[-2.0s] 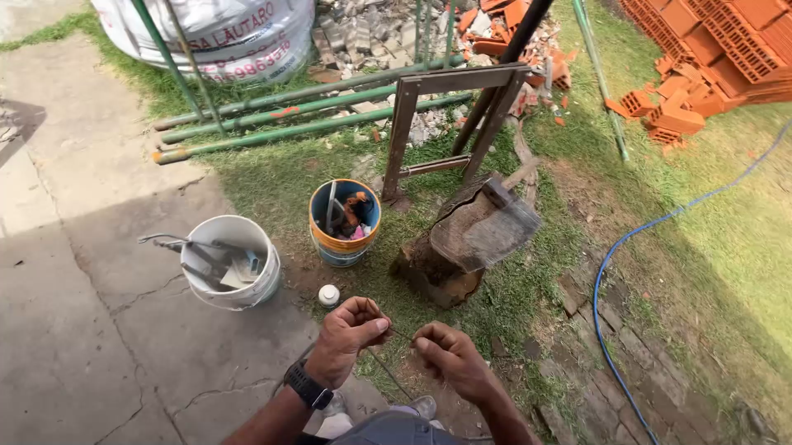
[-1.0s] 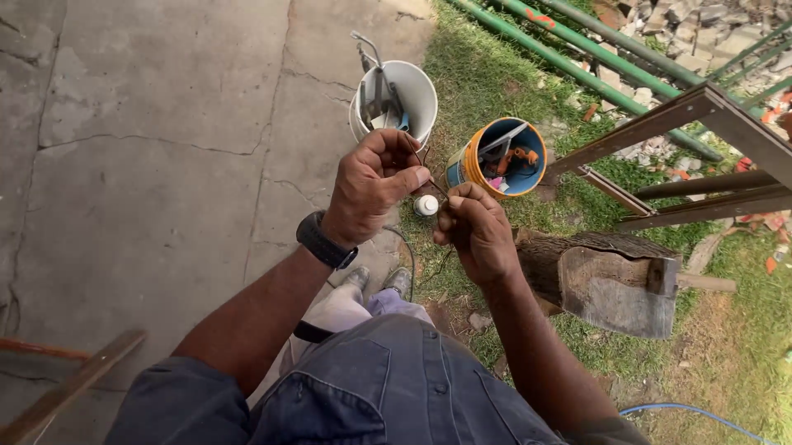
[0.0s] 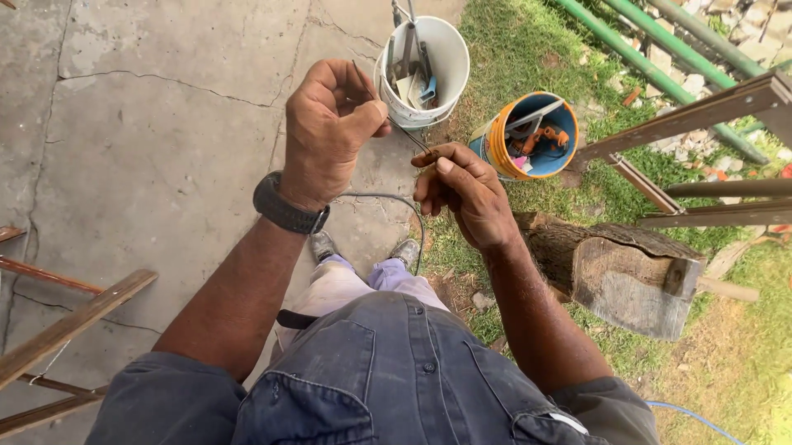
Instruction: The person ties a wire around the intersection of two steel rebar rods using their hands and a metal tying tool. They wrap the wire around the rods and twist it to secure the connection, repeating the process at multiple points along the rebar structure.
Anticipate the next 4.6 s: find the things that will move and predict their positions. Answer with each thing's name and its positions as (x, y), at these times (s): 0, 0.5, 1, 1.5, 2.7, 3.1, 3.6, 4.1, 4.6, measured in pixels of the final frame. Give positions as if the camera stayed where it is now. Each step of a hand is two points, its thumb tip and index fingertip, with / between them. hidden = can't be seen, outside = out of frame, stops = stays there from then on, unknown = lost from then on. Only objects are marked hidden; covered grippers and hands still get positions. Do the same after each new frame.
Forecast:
thin steel tie wire: (416, 141) (269, 110) (126, 52) outside outside outside outside outside outside
left hand: (383, 108)/(371, 94) (211, 86)/(187, 63) (73, 18)/outside outside outside outside outside outside outside
right hand: (441, 161)/(417, 163) (307, 109)/(292, 111) (170, 66)/(154, 59) outside outside outside outside outside outside

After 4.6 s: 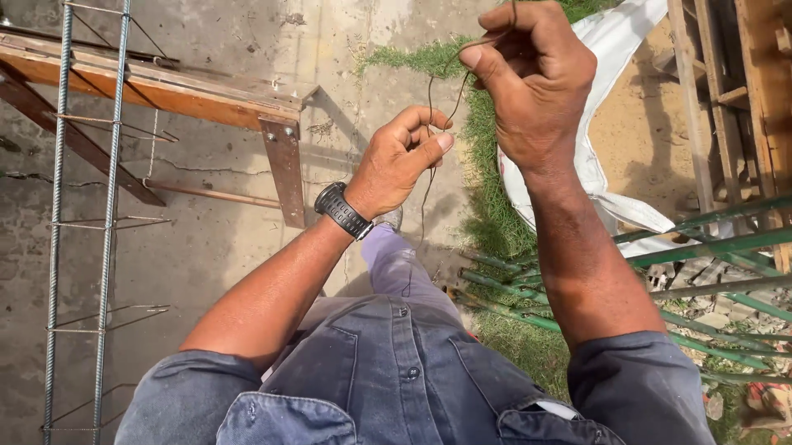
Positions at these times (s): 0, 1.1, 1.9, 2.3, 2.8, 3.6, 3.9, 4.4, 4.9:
thin steel tie wire: (443, 126) outside outside outside outside outside outside outside outside
left hand: (447, 138)/(448, 128) outside outside outside outside outside outside outside outside
right hand: (466, 45)/(490, 26) outside outside outside outside outside unknown

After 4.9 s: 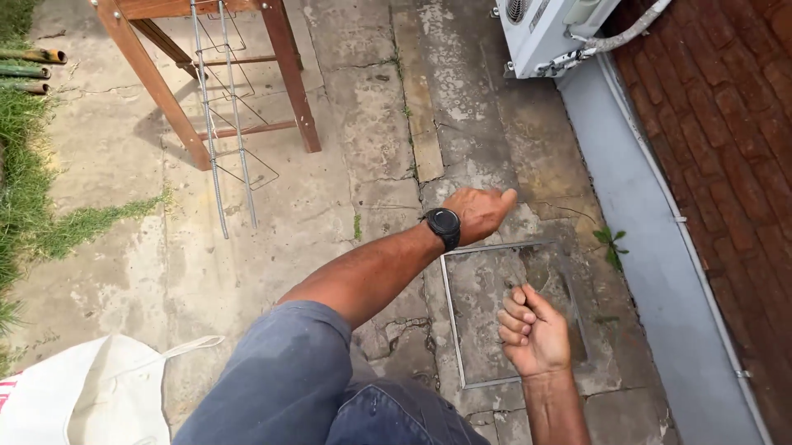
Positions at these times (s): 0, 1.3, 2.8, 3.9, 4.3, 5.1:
thin steel tie wire: (517, 241) (607, 223) (477, 105) outside outside outside
left hand: (498, 208)/(500, 205) (611, 235)/(580, 242) (462, 85)/(444, 77) outside outside outside
right hand: (525, 287)/(523, 301) (683, 244)/(656, 238) (511, 142)/(525, 150) outside outside outside

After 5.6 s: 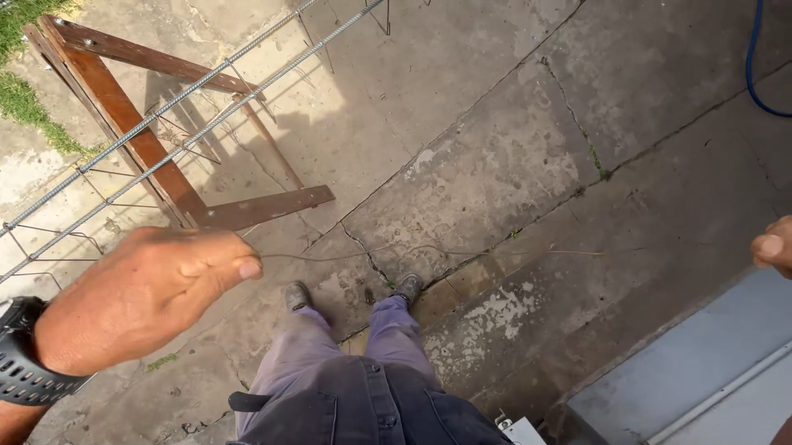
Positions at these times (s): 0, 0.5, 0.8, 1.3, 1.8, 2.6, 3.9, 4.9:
thin steel tie wire: (476, 252) (463, 274) (449, 258) (527, 173) (573, 33) outside outside outside
left hand: (248, 264)/(228, 286) (310, 301)/(297, 313) (321, 292)/(319, 299) (525, 174)/(511, 193) (521, 58)/(503, 85) outside outside outside
right hand: (726, 243)/(747, 268) (632, 267)/(683, 268) (622, 226)/(635, 236) (538, 159)/(552, 170) (634, 3)/(661, 15) outside outside outside

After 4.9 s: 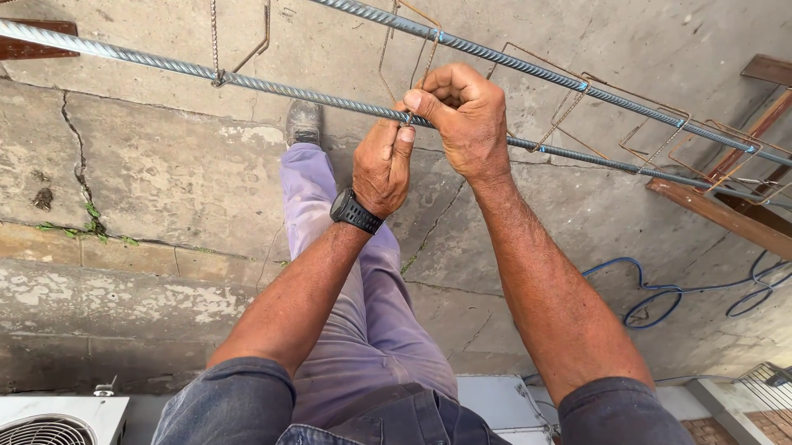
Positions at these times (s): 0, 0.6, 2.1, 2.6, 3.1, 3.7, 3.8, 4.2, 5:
thin steel tie wire: (403, 124) (406, 119) (411, 145) (407, 126) (404, 130) (395, 138) (391, 138) (411, 154) (412, 182)
left hand: (406, 130)/(410, 102) (406, 127)/(410, 141) (417, 129)/(408, 118) (418, 127)/(408, 105) (408, 124)/(408, 106) (408, 134)/(402, 123) (406, 143)/(401, 107) (420, 171)/(411, 184) outside/(277, 437)
right hand: (406, 94)/(420, 94) (404, 98)/(413, 80) (429, 157)/(446, 155) (424, 117)/(414, 107) (419, 149)/(413, 132) (406, 132)/(423, 140) (408, 131)/(433, 140) (404, 128)/(424, 129) (491, 236)/(490, 223)

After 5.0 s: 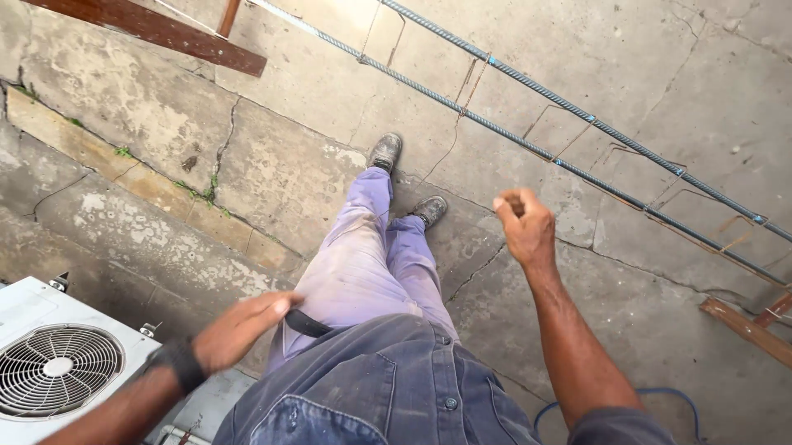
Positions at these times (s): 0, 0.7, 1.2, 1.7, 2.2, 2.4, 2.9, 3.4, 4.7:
long-handled steel pincers: hidden (237, 396) (448, 191) (486, 213) (462, 193) (461, 192) (455, 189) (481, 220) (502, 299)
left hand: (284, 301)/(304, 298) (208, 338)/(235, 353) (469, 154)/(475, 204) (445, 147)/(450, 144) (452, 146)/(444, 147) (452, 148)/(445, 149) (448, 150)/(442, 151) (449, 157)/(451, 166) (454, 118)/(455, 133)
right hand: (499, 200)/(501, 199) (446, 248)/(443, 245) (386, 288)/(401, 258) (479, 248)/(476, 232) (459, 226)/(458, 205) (457, 226)/(457, 204) (450, 227)/(455, 202) (477, 253)/(476, 233) (491, 326)/(498, 302)

